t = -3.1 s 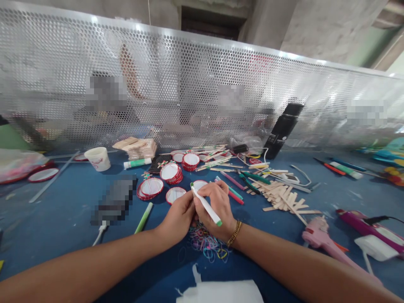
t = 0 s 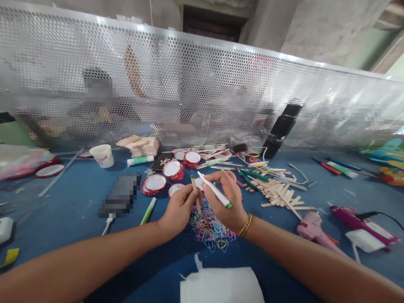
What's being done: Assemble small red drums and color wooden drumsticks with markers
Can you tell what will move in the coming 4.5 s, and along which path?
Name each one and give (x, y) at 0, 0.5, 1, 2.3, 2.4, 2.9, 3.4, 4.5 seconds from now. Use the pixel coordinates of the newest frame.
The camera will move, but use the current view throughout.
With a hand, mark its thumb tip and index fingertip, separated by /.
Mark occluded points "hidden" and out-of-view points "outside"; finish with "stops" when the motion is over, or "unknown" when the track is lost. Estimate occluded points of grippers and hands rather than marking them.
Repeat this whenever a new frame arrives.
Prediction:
white marker with green end: (215, 191) (219, 205) stops
wooden craft stick: (196, 195) (201, 203) stops
left hand: (201, 190)/(200, 201) (208, 196)/(205, 205) stops
right hand: (207, 185)/(207, 183) (214, 198)/(214, 200) (212, 200)/(213, 202) (211, 199)/(212, 201) stops

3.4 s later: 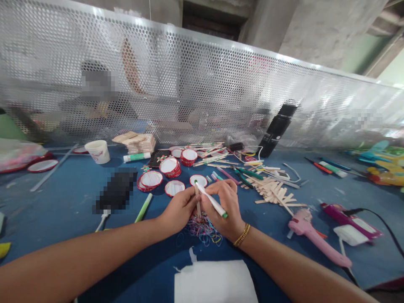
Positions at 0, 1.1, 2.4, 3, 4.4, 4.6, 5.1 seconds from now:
white marker with green end: (212, 200) (213, 199) (213, 199) (214, 199) (217, 193) (222, 192) (229, 186)
wooden craft stick: (198, 200) (198, 200) (197, 198) (198, 200) (202, 200) (204, 203) (212, 203)
left hand: (205, 194)/(201, 204) (204, 194)/(200, 204) (202, 192)/(199, 202) (203, 193)/(201, 202) (205, 195)/(201, 210) (209, 199)/(205, 212) (184, 189)/(185, 178)
right hand: (206, 195)/(207, 196) (207, 194)/(207, 194) (207, 194)/(208, 195) (208, 194)/(208, 196) (209, 190)/(206, 184) (211, 186)/(211, 184) (219, 181)/(218, 179)

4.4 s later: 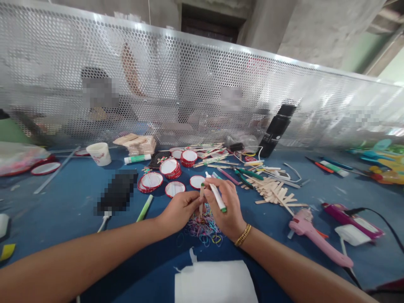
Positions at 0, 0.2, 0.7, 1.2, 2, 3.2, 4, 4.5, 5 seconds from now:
white marker with green end: (216, 194) (222, 192) (228, 187) stops
wooden craft stick: (201, 201) (204, 204) (211, 203) (212, 206) (212, 204) (210, 201) (211, 205) (212, 204) (213, 202)
left hand: (205, 196)/(200, 211) (209, 200)/(205, 212) (184, 190)/(185, 179) (130, 182)/(120, 167) (120, 168)/(107, 161) (132, 181)/(122, 162) (104, 161)/(96, 161) (117, 173)/(111, 164) (132, 181)/(129, 164)
right hand: (208, 191)/(205, 185) (210, 187)/(210, 184) (218, 182)/(218, 180) (219, 183)/(218, 181) (218, 183)/(217, 182) (216, 181)/(216, 181) (215, 183)/(215, 183) (216, 182)/(216, 182) (218, 180)/(217, 181)

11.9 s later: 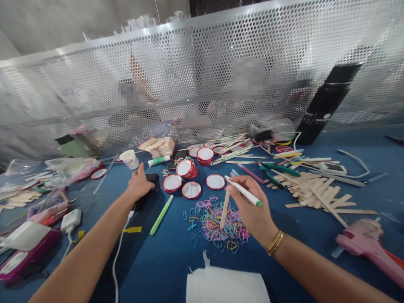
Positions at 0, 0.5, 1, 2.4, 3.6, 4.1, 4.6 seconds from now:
white marker with green end: (244, 193) (244, 193) (242, 195) (240, 203) (226, 215) (226, 215) (229, 211)
wooden craft stick: (225, 208) (224, 209) (223, 211) (205, 213) (207, 217) stops
left hand: (153, 185)/(141, 163) (150, 173)/(138, 164) (141, 185)/(129, 169) (214, 213)/(209, 217) (213, 213)/(213, 222) stops
right hand: (230, 185)/(230, 183) (229, 186)/(229, 184) (227, 188)/(229, 185) (229, 194)/(224, 192) (218, 209)/(218, 212) (218, 209)/(218, 212) (221, 206)/(222, 208)

